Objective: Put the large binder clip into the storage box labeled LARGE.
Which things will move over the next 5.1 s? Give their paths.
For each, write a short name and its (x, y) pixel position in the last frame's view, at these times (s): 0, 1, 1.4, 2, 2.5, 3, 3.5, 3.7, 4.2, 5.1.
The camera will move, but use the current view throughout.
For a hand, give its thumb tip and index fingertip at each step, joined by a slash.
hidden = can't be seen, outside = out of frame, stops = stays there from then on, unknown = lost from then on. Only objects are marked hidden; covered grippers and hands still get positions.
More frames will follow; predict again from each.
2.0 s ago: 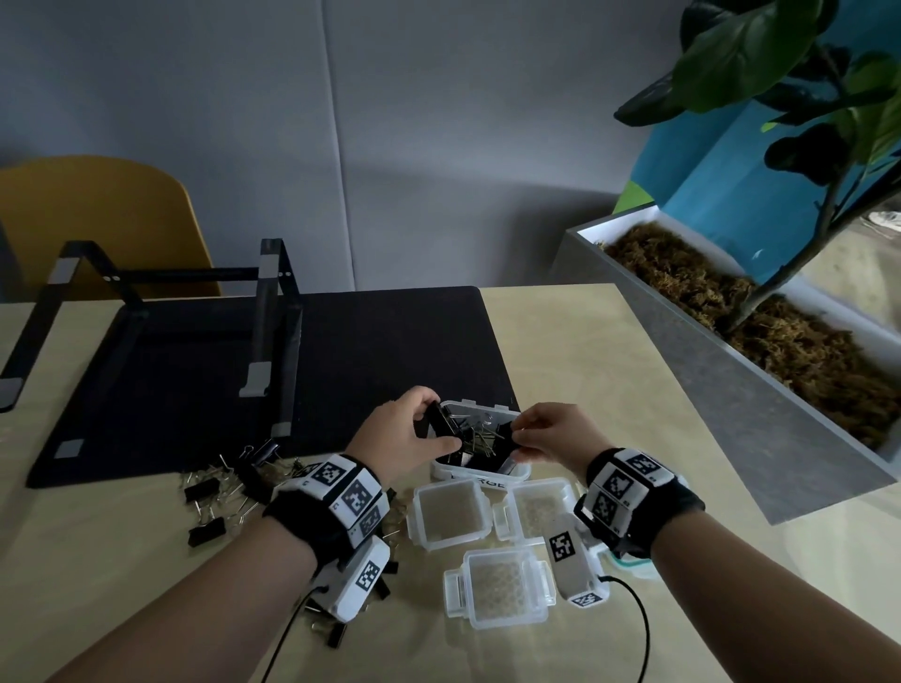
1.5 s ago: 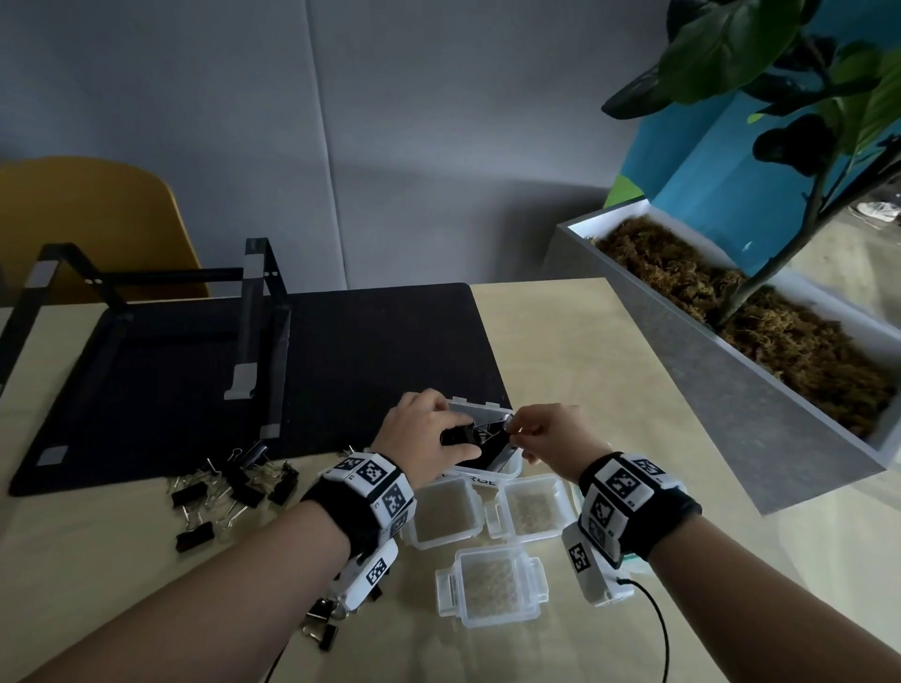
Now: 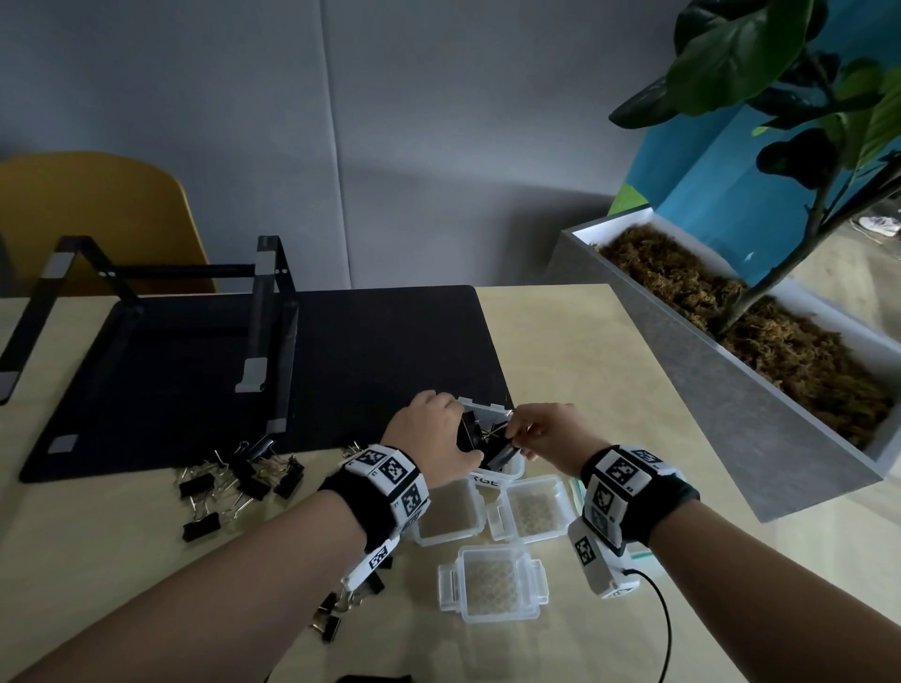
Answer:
large black binder clip: (469, 434) (459, 427) (457, 427) (467, 406) (467, 418) (471, 427) (463, 423) (464, 420) (466, 424) (471, 432)
left hand: (481, 447)/(463, 416) (429, 412)/(447, 409) (446, 420)/(448, 409) (469, 422)/(454, 415) (473, 394)/(450, 401) (480, 422)/(470, 419) (469, 406)/(459, 404) (464, 404)/(452, 403) (470, 399)/(461, 405) (472, 440)/(485, 416)
right hand: (520, 436)/(509, 439) (520, 418)/(510, 426) (510, 419)/(506, 422) (501, 423)/(501, 424) (520, 443)/(519, 443) (516, 441)/(517, 444) (497, 446)/(499, 437) (498, 446)/(498, 436) (483, 462)/(494, 441) (514, 452)/(510, 451)

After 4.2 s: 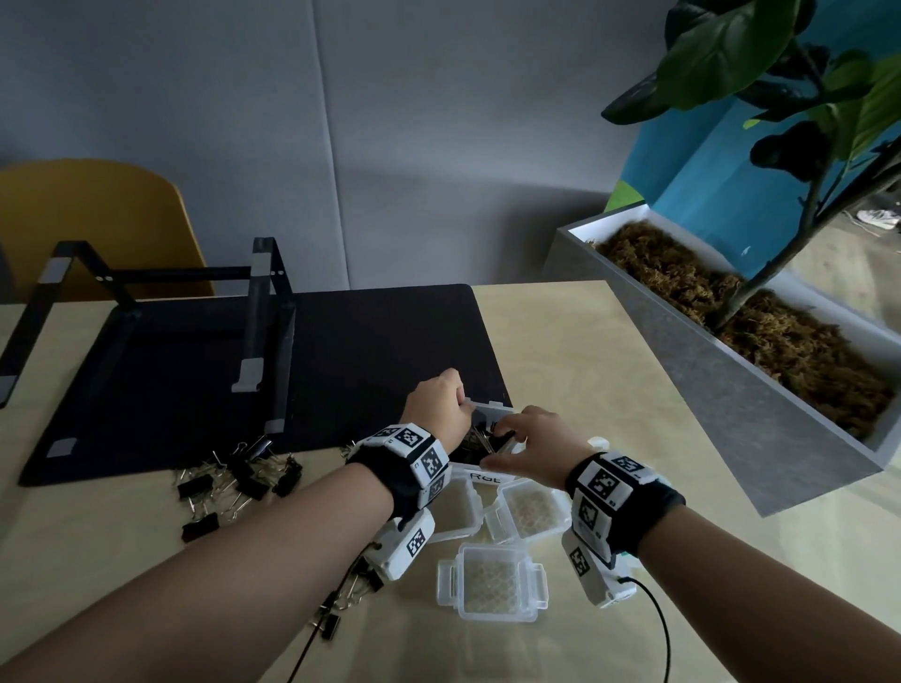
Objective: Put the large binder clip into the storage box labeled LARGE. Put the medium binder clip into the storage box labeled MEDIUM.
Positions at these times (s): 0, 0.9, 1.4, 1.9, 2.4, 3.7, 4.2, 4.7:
left hand: (467, 396)/(457, 402) (469, 437)/(482, 413) (461, 438)/(472, 423) (465, 435)/(457, 422) (467, 427)/(453, 411) (465, 439)/(464, 414) (450, 457)/(447, 401) (340, 525)/(363, 491)
right hand: (481, 459)/(492, 438) (511, 448)/(507, 447) (508, 439)/(503, 442) (514, 433)/(502, 420) (509, 418)/(510, 429) (509, 421)/(517, 415) (503, 428)/(502, 418) (414, 516)/(414, 510)

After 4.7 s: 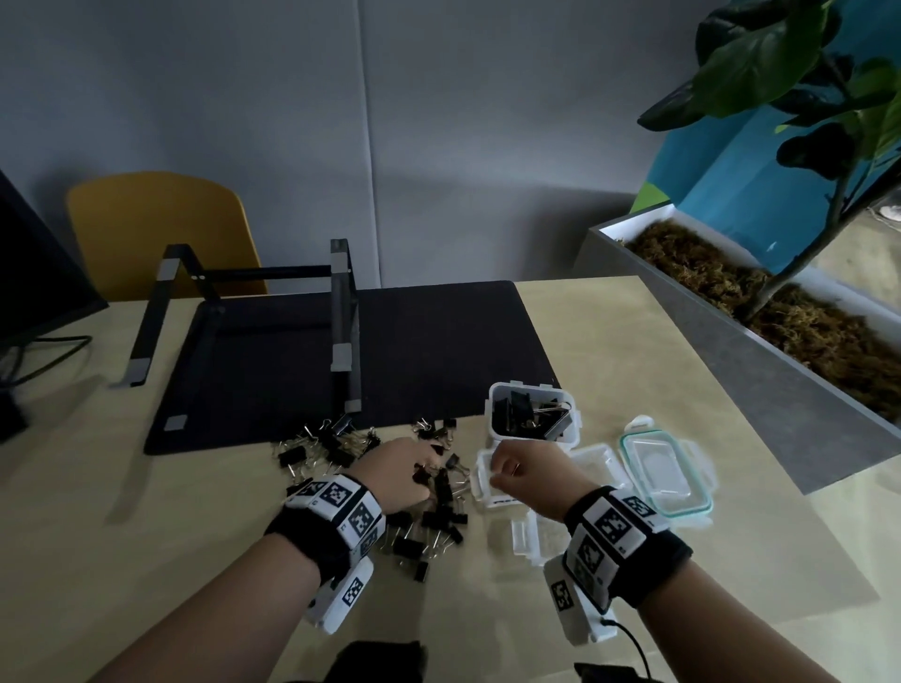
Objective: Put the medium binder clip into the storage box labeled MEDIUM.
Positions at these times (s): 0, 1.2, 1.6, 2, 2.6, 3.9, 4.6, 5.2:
medium black binder clip: hidden (436, 494) (458, 464) (534, 459) (527, 475) hidden (516, 473) (516, 473)
medium black binder clip: hidden hidden (387, 468) (440, 442) (512, 457) hidden (495, 479) (495, 479)
medium black binder clip: hidden (400, 518) (400, 518) (400, 518) (400, 518) (400, 518) (404, 512) (400, 500)
left hand: (428, 484)/(442, 457) (366, 515)/(373, 487) (387, 465)/(400, 451) (450, 450)/(455, 432) (512, 463)/(521, 456) (412, 484)/(420, 476) (401, 517)/(412, 501) (403, 506)/(407, 491)
right hand: (494, 474)/(492, 471) (443, 497)/(440, 478) (451, 466)/(443, 459) (529, 462)/(531, 462) (544, 478)/(539, 475) (499, 479)/(491, 485) (438, 524)/(440, 517) (430, 522)/(437, 510)

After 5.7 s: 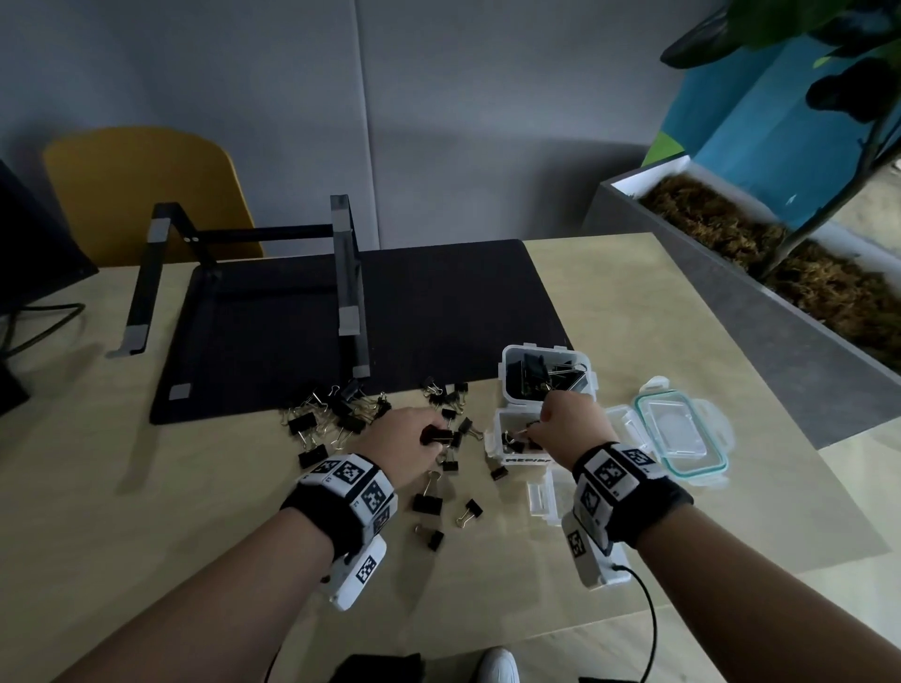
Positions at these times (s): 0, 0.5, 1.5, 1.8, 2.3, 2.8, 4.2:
medium black binder clip: (436, 435) (474, 402) (493, 395) (515, 418) hidden hidden hidden
medium black binder clip: (532, 428) (511, 438) (528, 432) hidden hidden hidden hidden
medium black binder clip: hidden hidden hidden hidden (391, 445) (391, 447) (505, 408)
left hand: (438, 440)/(448, 428) (484, 402)/(480, 398) (502, 399)/(499, 392) (526, 417)/(525, 402) (489, 425)/(495, 412) (391, 459)/(401, 446) (507, 409)/(505, 410)
right hand: (536, 424)/(546, 426) (511, 446)/(517, 454) (542, 427)/(539, 431) (552, 425)/(548, 425) (537, 428)/(530, 423) (453, 476)/(446, 469) (544, 436)/(534, 423)

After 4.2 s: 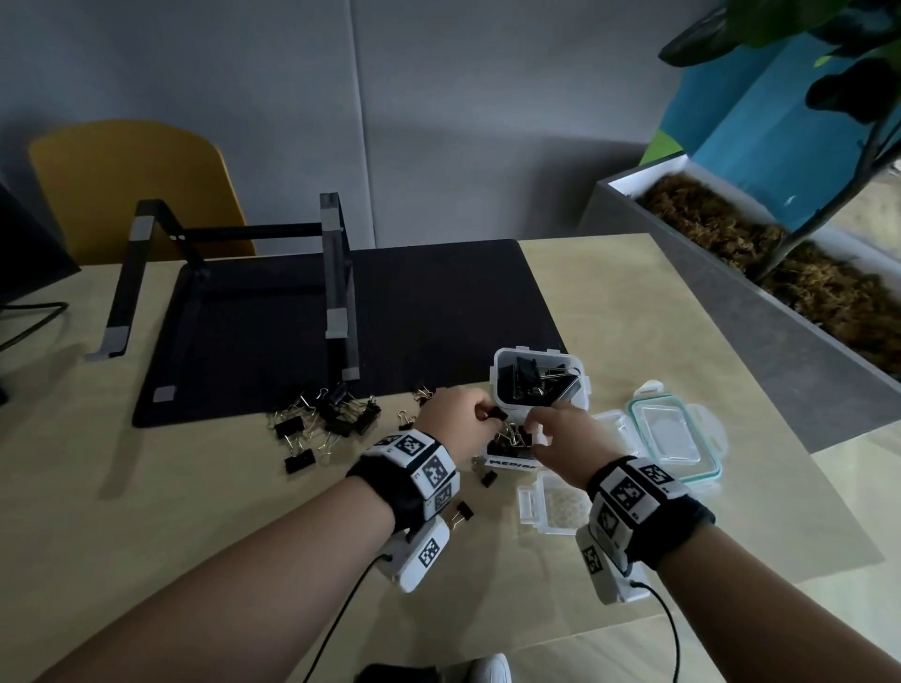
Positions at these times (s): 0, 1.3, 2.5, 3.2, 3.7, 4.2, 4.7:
small clear box labeled MEDIUM: (617, 432) (617, 432) (617, 432) (608, 453) (596, 448) stops
medium black binder clip: hidden (407, 451) (623, 426) (602, 451) stops
medium black binder clip: (366, 417) (365, 418) (521, 411) (590, 431) (581, 444) stops
left hand: (498, 415)/(496, 415) (361, 431)/(358, 411) (530, 406)/(529, 410) (597, 433)/(593, 427) (563, 448)/(569, 437) (380, 500)/(392, 484) (353, 535)/(350, 506)
right hand: (536, 442)/(526, 428) (404, 453)/(403, 436) (615, 440)/(617, 426) (619, 450)/(610, 430) (614, 443)/(605, 422) (484, 480)/(477, 470) (419, 508)/(411, 493)

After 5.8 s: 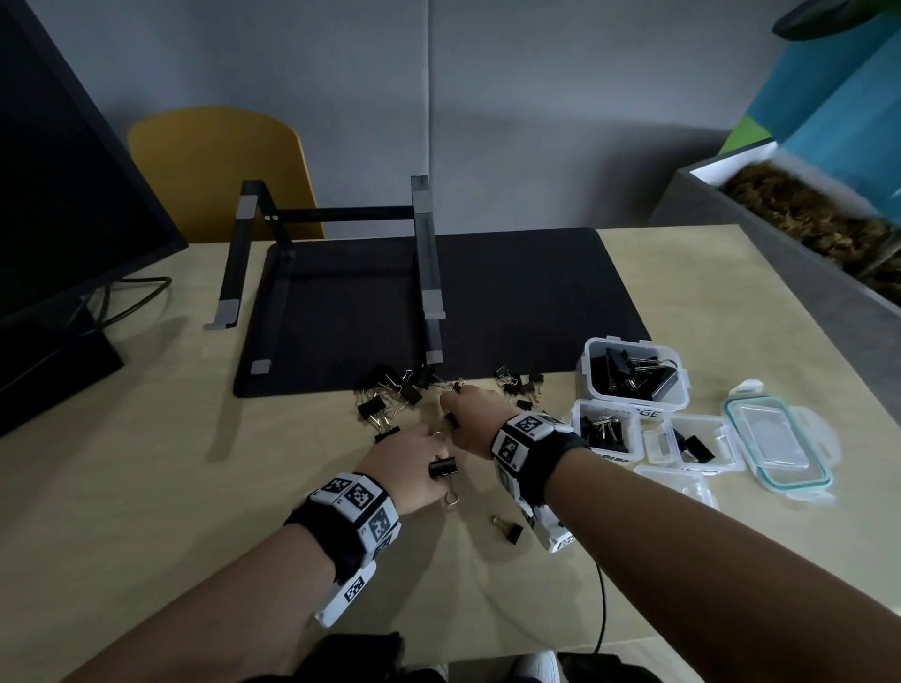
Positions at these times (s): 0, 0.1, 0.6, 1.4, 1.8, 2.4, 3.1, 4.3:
medium black binder clip: (442, 468) (450, 463) (555, 424) hidden hidden hidden hidden hidden
medium black binder clip: (450, 420) (463, 414) (655, 418) (685, 432) stops
medium black binder clip: hidden hidden hidden hidden hidden hidden (426, 378) (483, 385)
left hand: (446, 474)/(446, 462) (454, 470)/(456, 454) (553, 431)/(559, 413) (692, 437)/(675, 436) (664, 432)/(670, 416) (432, 403)/(438, 389) (428, 384)/(427, 366) (494, 397)/(482, 378)
right hand: (458, 422)/(446, 409) (469, 422)/(462, 407) (654, 432)/(648, 421) (726, 444)/(712, 417) (723, 437)/(706, 411) (521, 413)/(509, 404) (454, 410)/(447, 402) (540, 402)/(549, 398)

